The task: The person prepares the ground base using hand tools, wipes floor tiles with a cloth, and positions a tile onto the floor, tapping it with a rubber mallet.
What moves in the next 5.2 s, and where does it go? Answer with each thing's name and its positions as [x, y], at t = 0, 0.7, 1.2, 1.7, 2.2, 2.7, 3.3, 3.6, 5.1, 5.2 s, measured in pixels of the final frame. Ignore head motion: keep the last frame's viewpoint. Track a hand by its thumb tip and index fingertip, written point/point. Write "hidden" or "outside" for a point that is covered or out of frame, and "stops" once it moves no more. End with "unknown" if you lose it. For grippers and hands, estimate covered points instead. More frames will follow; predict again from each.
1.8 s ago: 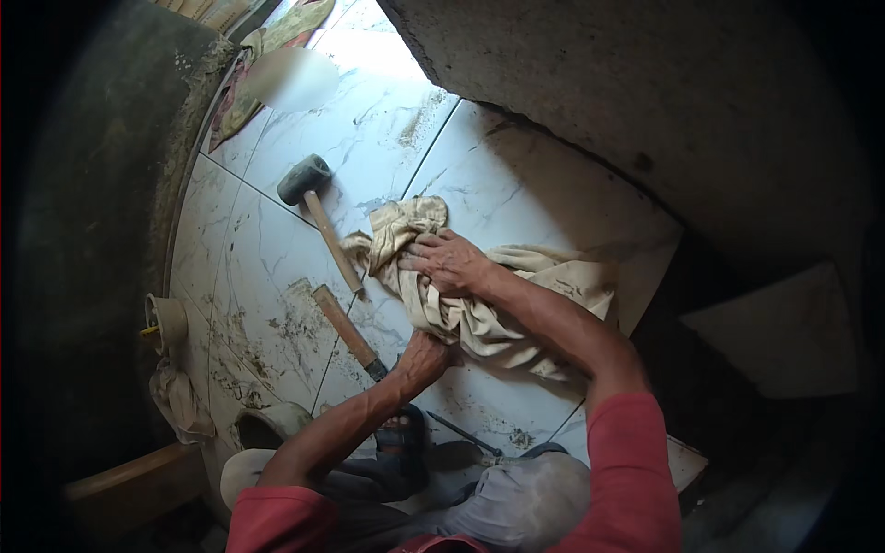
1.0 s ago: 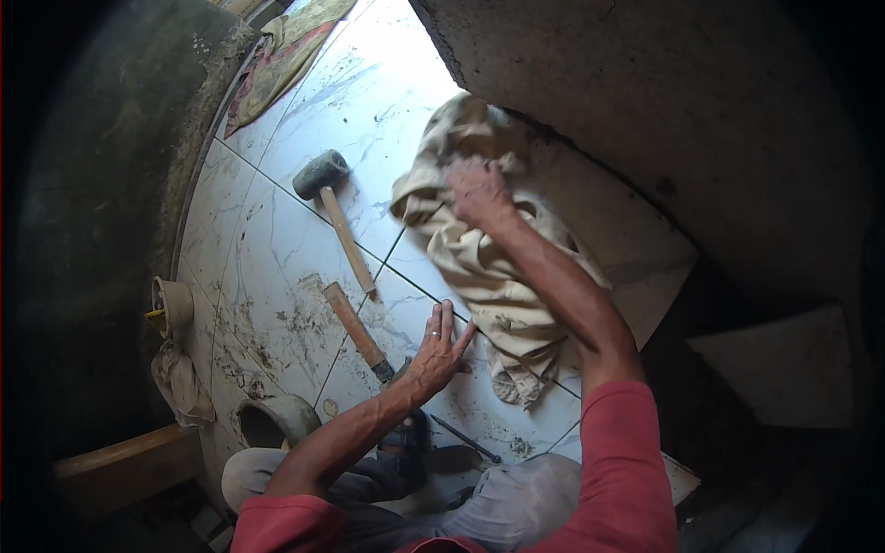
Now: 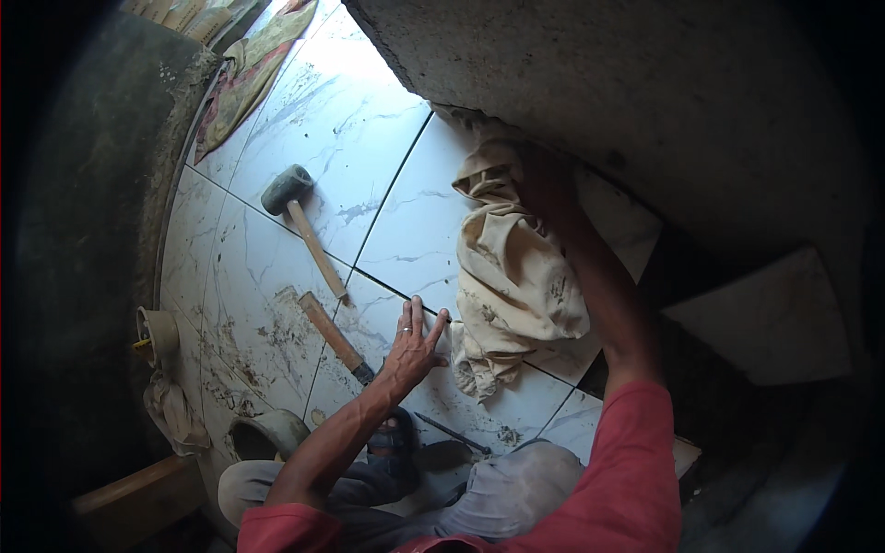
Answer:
beige cloth: [512, 263] [524, 289] [540, 285] [538, 300] [586, 314] [512, 324] [562, 325] [575, 418] hidden hidden
white marble-patterned floor tile: [456, 228] [456, 228] [456, 228] [456, 228] [456, 228] [456, 228] [456, 228] [456, 228] [513, 243] [500, 244]
left hand: [445, 363]/[445, 312] [433, 361]/[431, 310] [432, 363]/[430, 310] [438, 361]/[437, 309] [446, 359]/[446, 307] [437, 358]/[394, 301] [435, 353]/[434, 289] [427, 355]/[419, 290] [424, 354]/[414, 292] [418, 356]/[406, 294]
right hand: [519, 172]/[514, 146] [479, 217]/[505, 173] [540, 201]/[539, 178] [528, 223]/[532, 202] [617, 249]/[619, 226] [467, 319]/[446, 297] [554, 272]/[567, 245] [545, 415]/[546, 390] [605, 297]/[610, 290] [597, 299]/[603, 291]

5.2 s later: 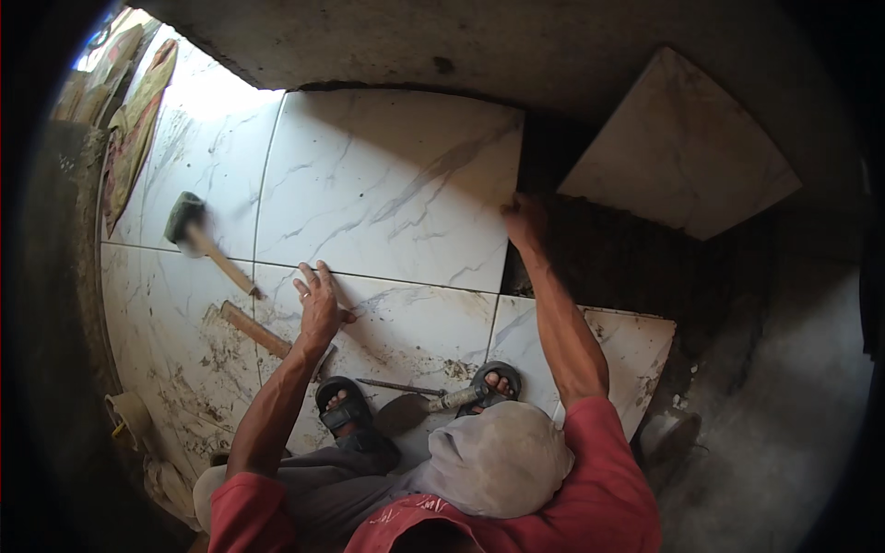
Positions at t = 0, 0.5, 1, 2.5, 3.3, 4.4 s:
rubber mallet with wooden handle: [202, 239] [202, 239] [202, 239] [202, 239] [202, 239] [237, 195]
white marble-patterned floor tile: [390, 185] [380, 183] [388, 180] [403, 181] [388, 186] [407, 180]
left hand: [351, 320]/[320, 262] [361, 317]/[328, 258] [362, 318]/[332, 260] [350, 316]/[320, 259] [352, 314]/[317, 261] [263, 254]/[261, 269]
right hand: [507, 208]/[510, 200] [513, 209]/[522, 207] [518, 205]/[525, 195] [508, 207]/[514, 201] [520, 215]/[520, 208] [472, 315]/[464, 293]

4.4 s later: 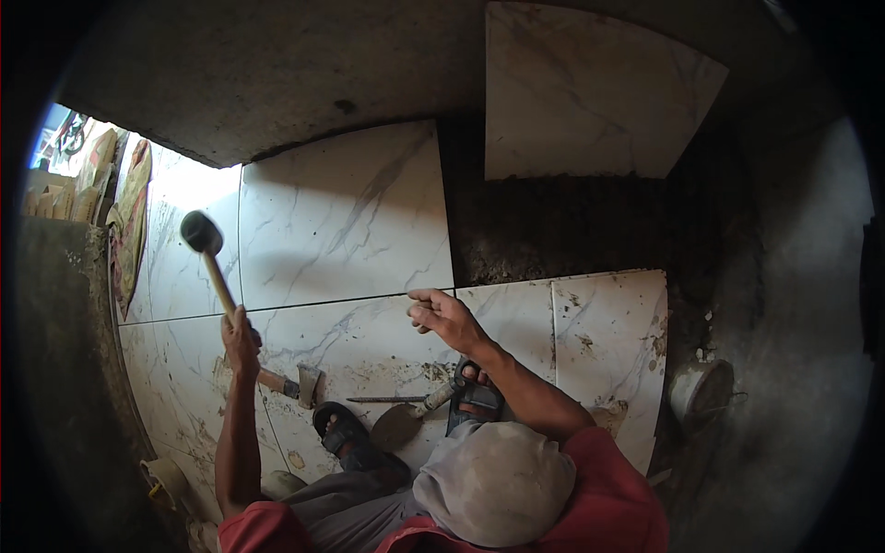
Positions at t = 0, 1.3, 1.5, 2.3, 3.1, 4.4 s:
rubber mallet with wooden handle: [212, 263] [548, 206] [583, 203] [557, 194] [567, 197] [576, 195]
left hand: [240, 306]/[242, 319] [381, 286]/[361, 246] [389, 283]/[367, 242] [395, 279]/[373, 238] unknown
right hand: [413, 311]/[411, 296] [531, 197]/[542, 187] [562, 191]/[576, 183] [552, 184]/[560, 174] [557, 185]/[558, 177] [543, 183]/[554, 172]

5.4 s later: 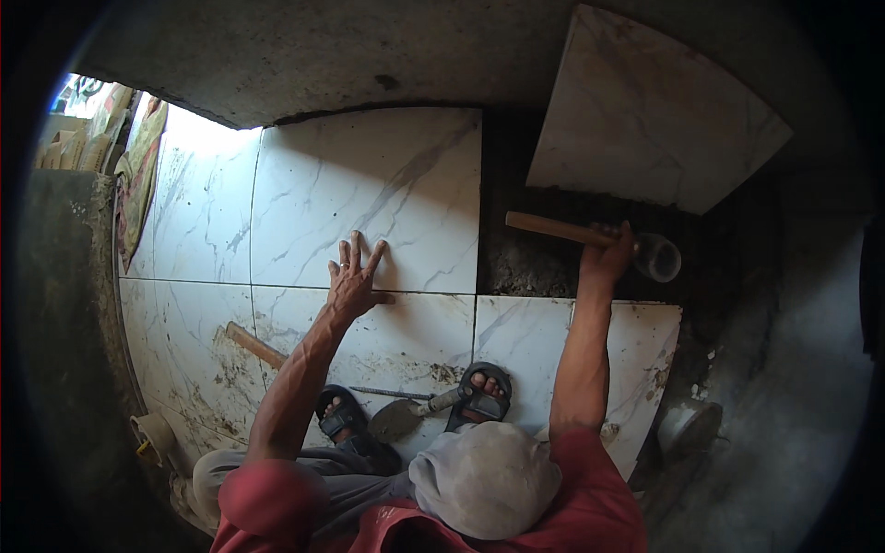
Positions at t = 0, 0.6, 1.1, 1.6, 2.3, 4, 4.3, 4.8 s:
rubber mallet with wooden handle: [618, 246] [591, 259] [582, 371] [557, 362] [557, 371] [316, 208] [311, 196] [310, 189]
left hand: [391, 303]/[381, 243] [384, 298]/[385, 246] [456, 316]/[469, 295] [469, 310]/[477, 292] [480, 294]/[490, 289] [314, 272]/[283, 268] stops
right hand: [622, 224]/[618, 230] [591, 238]/[591, 246] [571, 355]/[574, 363] [542, 357]/[547, 359] [541, 384]/[551, 373] [329, 236]/[347, 227] [322, 223]/[340, 213] [321, 220]/[340, 213]

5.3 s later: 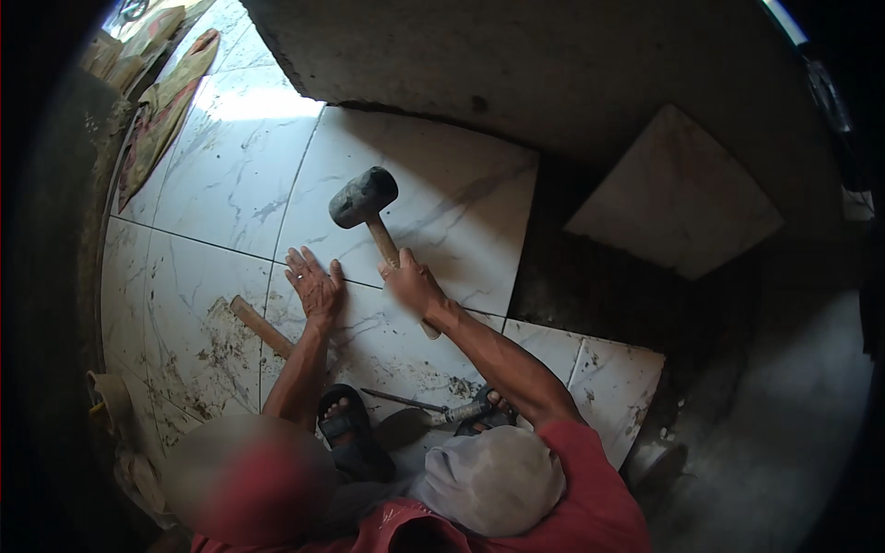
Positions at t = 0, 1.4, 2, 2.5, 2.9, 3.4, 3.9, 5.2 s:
rubber mallet with wooden handle: [376, 227] [383, 349] [383, 349] [374, 340] [576, 308] [650, 337] [616, 319] [613, 304]
left hand: [336, 263]/[302, 249] [465, 324]/[474, 298] [475, 350]/[488, 324] [477, 359]/[485, 324] [480, 358]/[483, 326] [468, 310]/[460, 281] [466, 313]/[460, 284] unknown
right hand: [383, 264]/[401, 265] [500, 327]/[502, 312] [510, 328]/[508, 315] [374, 355]/[375, 350] [545, 302]/[547, 299] [648, 311]/[641, 321] [616, 298]/[612, 308] [596, 280]/[597, 287]

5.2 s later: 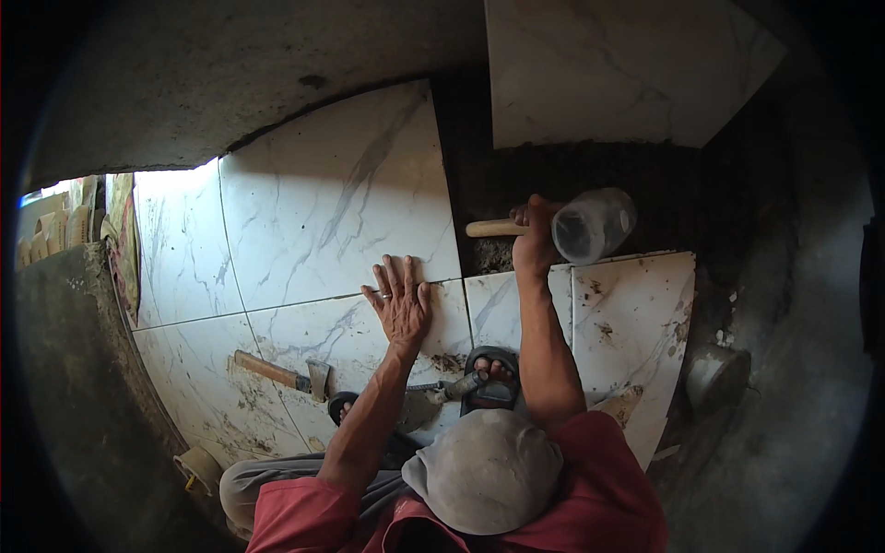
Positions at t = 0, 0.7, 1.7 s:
rubber mallet with wooden handle: [560, 227] [619, 250] [559, 195]
right hand: [534, 199]/[539, 206] [602, 213]/[605, 227] [536, 165]/[539, 168]

